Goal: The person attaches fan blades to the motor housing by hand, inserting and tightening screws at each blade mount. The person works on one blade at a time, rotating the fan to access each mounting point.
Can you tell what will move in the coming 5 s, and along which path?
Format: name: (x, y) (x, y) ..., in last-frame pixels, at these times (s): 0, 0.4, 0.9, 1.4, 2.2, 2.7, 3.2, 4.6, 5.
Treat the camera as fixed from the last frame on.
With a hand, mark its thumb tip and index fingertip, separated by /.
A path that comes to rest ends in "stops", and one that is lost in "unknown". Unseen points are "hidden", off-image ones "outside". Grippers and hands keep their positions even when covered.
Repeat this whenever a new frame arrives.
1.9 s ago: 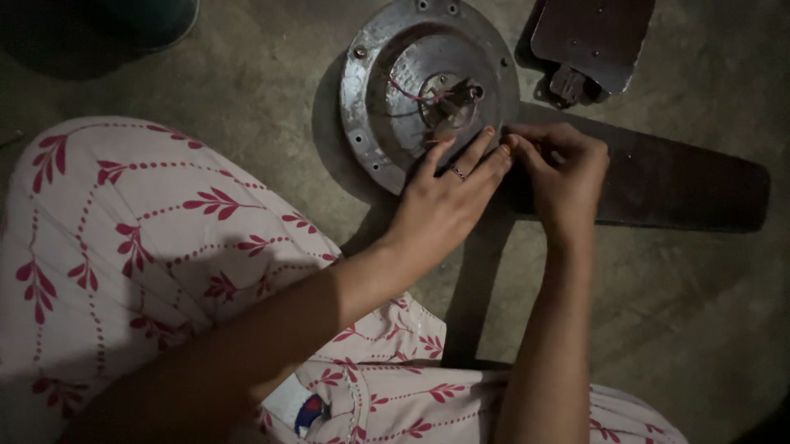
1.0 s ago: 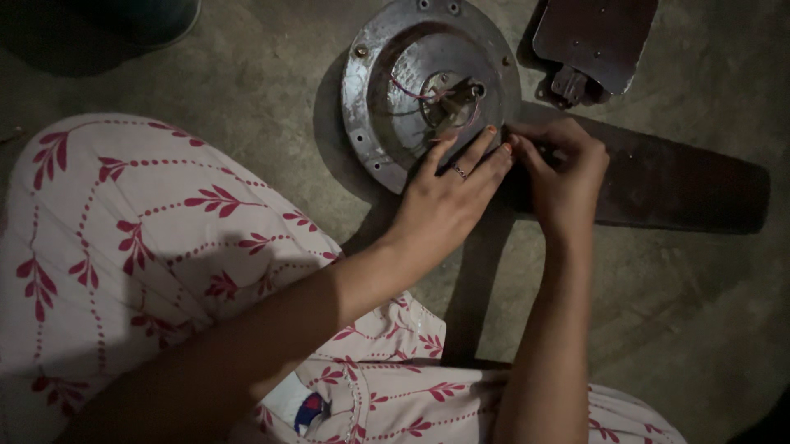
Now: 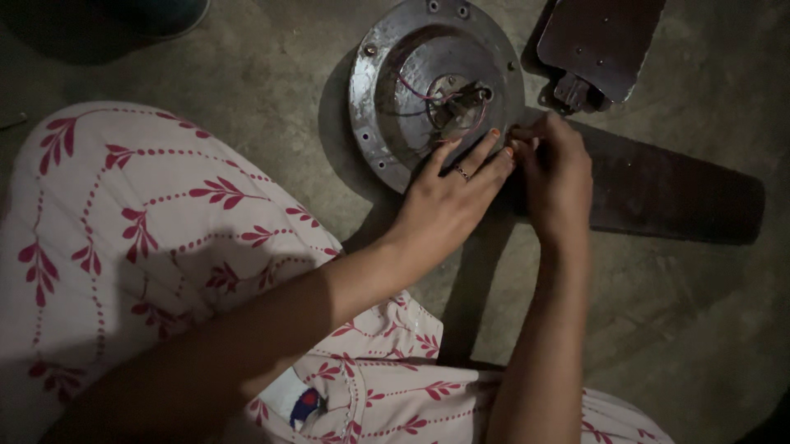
left hand: (478, 201)/(504, 162) (480, 200)/(500, 165) (476, 201)/(505, 160) (482, 199)/(499, 158) (483, 198)/(504, 154) (484, 199)/(500, 162) (484, 196)/(503, 161) (481, 210)/(504, 181) (485, 207)/(504, 180)
right hand: (518, 142)/(531, 133) (516, 140)/(532, 138) (515, 138)/(522, 128) (517, 121)/(532, 144) (523, 134)/(532, 138) (527, 131)/(535, 141) (560, 162)/(558, 171) (515, 191)/(573, 151) (534, 187)/(575, 143)

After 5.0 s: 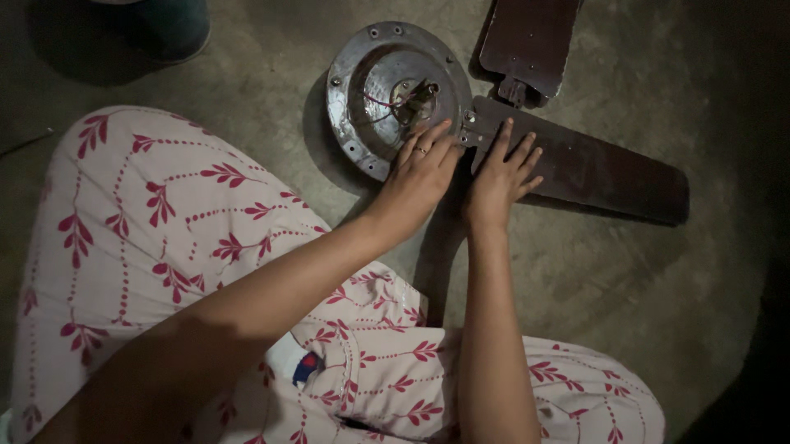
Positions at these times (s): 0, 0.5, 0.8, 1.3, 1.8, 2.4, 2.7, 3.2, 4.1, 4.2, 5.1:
small silver screw: hidden hidden hidden outside outside outside outside outside (449, 163) (452, 157) (490, 113)
left hand: (444, 173)/(455, 147) (441, 176)/(455, 142) (440, 186)/(458, 148) (346, 201)/(371, 155) outside outside outside outside (439, 170)/(431, 161) (440, 166)/(433, 154) (457, 149)/(473, 110)
right hand: (489, 166)/(513, 122) (474, 167)/(517, 126) (473, 187)/(510, 139) (409, 211)/(404, 159) outside outside outside outside (454, 173)/(456, 159) (458, 160)/(459, 145) (501, 108)/(500, 103)

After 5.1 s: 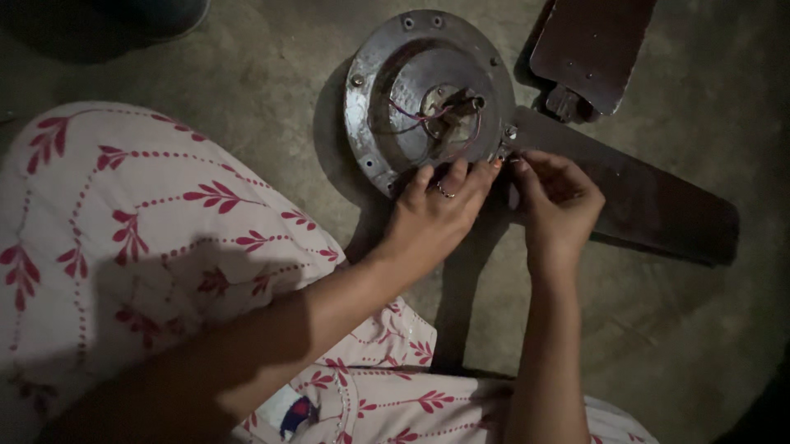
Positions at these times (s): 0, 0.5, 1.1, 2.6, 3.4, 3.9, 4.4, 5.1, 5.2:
small silver screw: (510, 159) (497, 151) (492, 151) (485, 150) stops
left hand: (465, 200)/(491, 161) (463, 199)/(480, 161) (459, 194)/(468, 166) (459, 199)/(470, 164) (455, 197)/(468, 164) (459, 195)/(468, 165) (456, 200)/(468, 168) (455, 194)/(465, 163) (455, 196)/(466, 161)
right hand: (523, 164)/(523, 157) (510, 160)/(510, 150) (507, 159)/(504, 146) (489, 157)/(490, 150) (488, 151)/(494, 149) (488, 152)/(491, 147) (490, 147)/(497, 150) (502, 147)/(502, 149) (494, 153)/(498, 146)

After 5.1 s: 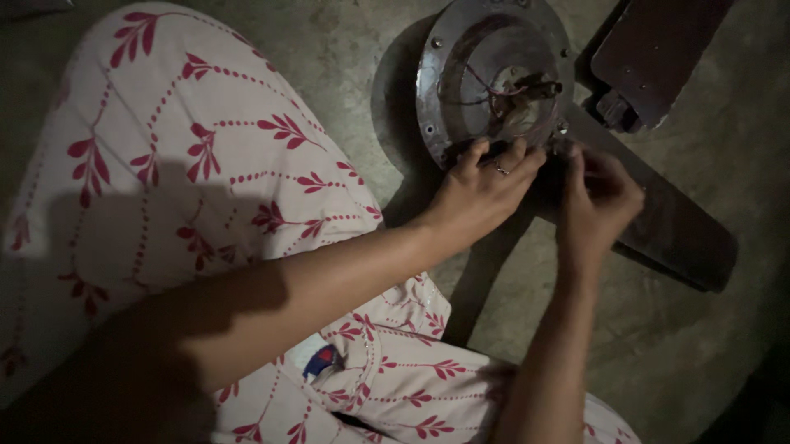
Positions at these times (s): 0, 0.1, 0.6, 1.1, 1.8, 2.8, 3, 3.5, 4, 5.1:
small silver screw: (554, 149) (552, 147) (548, 150) (550, 148) (550, 155) (548, 152) (545, 153) (539, 156) (540, 159) (541, 152)
right hand: (574, 148)/(572, 151) (564, 153)/(568, 147) (557, 151)/(562, 164) (561, 145)/(567, 156) (558, 156)/(569, 175) (559, 156)/(568, 150) (552, 155)/(562, 160) (550, 157)/(557, 175) (551, 161)/(554, 170) (545, 162)/(553, 150)

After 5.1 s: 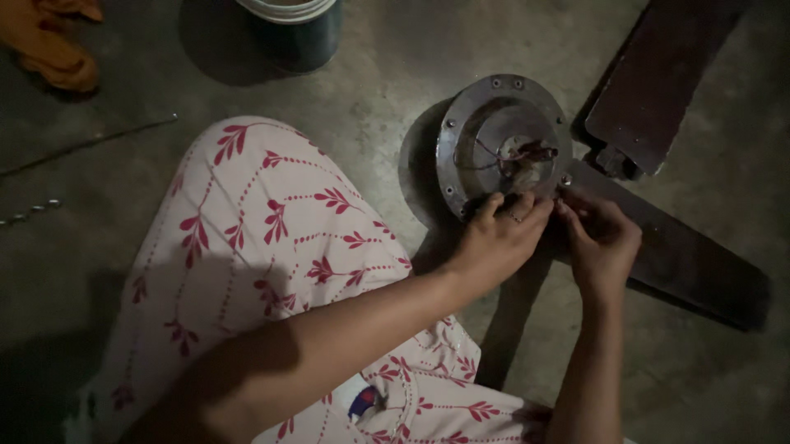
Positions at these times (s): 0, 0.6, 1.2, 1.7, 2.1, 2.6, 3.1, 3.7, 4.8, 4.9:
small silver screw: (557, 197) (565, 198) (564, 195) (568, 194) (566, 195) (563, 195) (569, 216) (571, 211) (575, 237) (575, 237)
left hand: (526, 235)/(542, 210) (523, 234)/(547, 203) (519, 235)/(544, 200) (521, 232)/(545, 202) (521, 235)/(541, 207) (520, 233)/(540, 207) (519, 242)/(542, 216) (518, 238)/(541, 213) (533, 223)/(542, 216) (500, 199)/(521, 183)
right hand: (562, 205)/(567, 194) (565, 203)/(568, 198) (563, 201)/(572, 208) (563, 199)/(575, 209) (563, 208)/(565, 194) (562, 200)/(566, 202) (565, 212)/(568, 216) (565, 211)/(571, 211) (583, 265)/(596, 271) (586, 265)/(581, 261)

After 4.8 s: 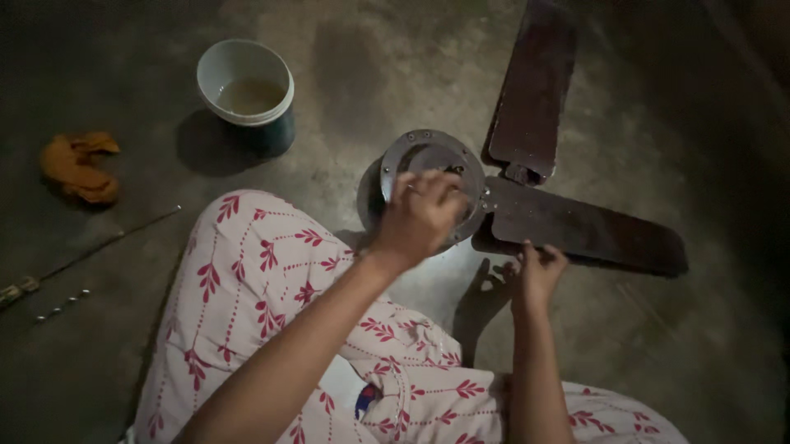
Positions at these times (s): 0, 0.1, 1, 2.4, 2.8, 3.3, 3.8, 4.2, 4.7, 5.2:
round metal fan motor housing: (432, 189) (432, 189) (433, 194) (435, 180) (437, 175) (436, 164) (436, 162) (434, 160) (433, 157) (435, 152)
dark brown fan blade: (586, 231) (586, 231) (596, 238) (606, 125) (558, 67) (459, 26) (445, 44) (417, 47) (393, 57) (402, 59)
small silver screw: (485, 191) (485, 191) (485, 200) (484, 153) (474, 129) (438, 107) (433, 110) (419, 106) stops
small silver screw: (484, 206) (484, 206) (486, 220) (493, 172) (488, 140) (456, 112) (450, 111) (437, 108) (424, 104) (429, 105)
left hand: (453, 209)/(458, 202) (425, 199)/(434, 183) (390, 188)/(396, 153) (387, 193)/(384, 160) (397, 207)/(391, 180) (399, 221)/(404, 201) (413, 210)/(409, 191) (426, 210)/(422, 204) (440, 221)/(432, 199) (450, 200)/(462, 162)
right hand: (526, 247)/(541, 250) (530, 247)/(530, 248) (515, 246)/(518, 247) (524, 199)/(547, 180) (504, 173)/(526, 145) (483, 177)/(493, 152) (486, 185)/(490, 166) (487, 185)/(487, 172) (490, 184)/(489, 170) (513, 183)/(514, 175)

